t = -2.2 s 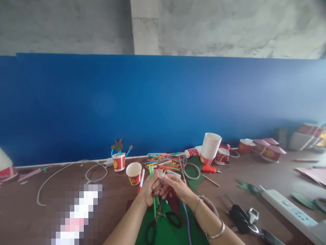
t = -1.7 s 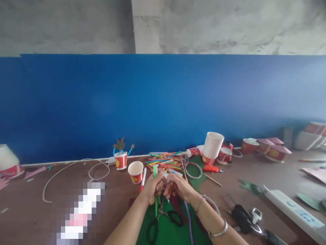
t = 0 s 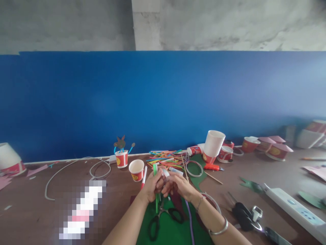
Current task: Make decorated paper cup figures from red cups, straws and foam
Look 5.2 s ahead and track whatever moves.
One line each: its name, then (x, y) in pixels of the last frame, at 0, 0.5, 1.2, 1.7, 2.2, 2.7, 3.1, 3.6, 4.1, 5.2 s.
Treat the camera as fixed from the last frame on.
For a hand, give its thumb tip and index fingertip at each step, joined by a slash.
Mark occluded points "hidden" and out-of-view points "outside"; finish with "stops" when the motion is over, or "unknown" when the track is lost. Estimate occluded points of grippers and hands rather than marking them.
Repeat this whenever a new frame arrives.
small roll of clear tape: (166, 174) (166, 174) (167, 175) (168, 175) (167, 175) (166, 167) (169, 168) (170, 170) (172, 171) (175, 167)
left hand: (136, 168)/(140, 169) (137, 168)/(141, 171) (139, 170)/(141, 171) (139, 170)/(141, 171) (139, 170)/(141, 172) (136, 165)/(136, 163) (142, 169)/(140, 170) (140, 166)/(139, 171) (141, 169)/(141, 173) (144, 170)/(145, 176)
right hand: (142, 176)/(137, 177) (143, 176)/(135, 175) (143, 178)/(135, 177) (145, 181)/(137, 178) (144, 181)/(136, 178) (140, 172)/(140, 174) (142, 173)/(143, 178) (144, 172)/(142, 167) (146, 174)/(141, 166) (148, 161)/(149, 160)

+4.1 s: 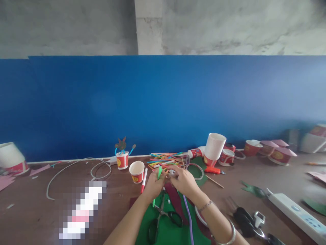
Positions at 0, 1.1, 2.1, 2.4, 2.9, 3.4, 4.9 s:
bundle of green straws: (157, 186) (161, 194) (163, 197) (162, 197) (162, 198) (161, 195) (159, 189)
left hand: (142, 171)/(141, 175) (144, 173)/(146, 178) (148, 173)/(148, 180) (148, 174)/(148, 182) (147, 174)/(147, 181) (145, 171)/(144, 178) (144, 182)/(147, 178)
right hand: (147, 177)/(141, 168) (148, 163)/(149, 163) (145, 171)/(148, 164) (144, 171)/(148, 164) (145, 170)/(147, 162) (146, 171)/(146, 161) (145, 174)/(145, 176)

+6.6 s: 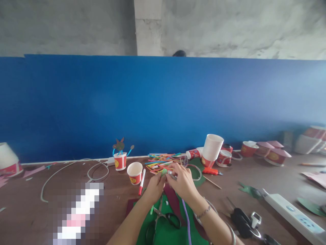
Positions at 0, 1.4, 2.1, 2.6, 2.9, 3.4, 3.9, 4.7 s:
bundle of green straws: (158, 191) (155, 189) (152, 184) (150, 182) stops
small roll of clear tape: (173, 176) (174, 187) (171, 183) (170, 174) stops
left hand: (141, 174)/(141, 180) (143, 178)/(143, 187) (134, 181)/(141, 170) (134, 179)/(136, 171) (131, 176)/(134, 170) (132, 175)/(134, 175) (130, 170)/(133, 170) (131, 170)/(135, 170)
right hand: (145, 173)/(143, 168) (145, 174)/(146, 179) (145, 167)/(149, 177) (139, 176)/(138, 168) (140, 175)/(138, 168) (138, 176)/(136, 170) (145, 176)/(139, 168) (145, 178)/(139, 171)

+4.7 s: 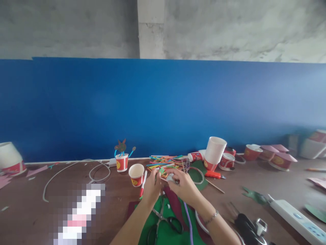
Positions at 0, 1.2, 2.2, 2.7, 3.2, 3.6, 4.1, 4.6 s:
left hand: (133, 171)/(136, 172) (138, 170)/(138, 174) (141, 173)/(140, 173) (140, 172)/(139, 172) (140, 179)/(145, 171) (136, 174)/(140, 168) (137, 173)/(139, 170) (141, 175)/(142, 171)
right hand: (147, 180)/(141, 173) (148, 180)/(142, 173) (148, 181)/(142, 174) (145, 176)/(143, 178) (146, 174)/(143, 178) (145, 178)/(144, 162) (145, 178)/(142, 167) (146, 179)/(141, 166)

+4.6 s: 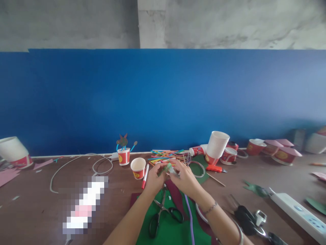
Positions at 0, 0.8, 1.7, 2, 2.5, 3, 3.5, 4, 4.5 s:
bundle of green straws: (158, 177) (156, 178) (157, 178) (157, 180) (157, 179) (153, 174) (159, 183) (158, 179) (154, 174)
left hand: (143, 169)/(144, 165) (137, 170)/(141, 165) (142, 167)/(141, 165) (142, 170)/(144, 165) (139, 169)/(141, 166) (135, 163)/(138, 163) (140, 165)/(139, 166) (142, 166)/(143, 168) (137, 164)/(137, 163)

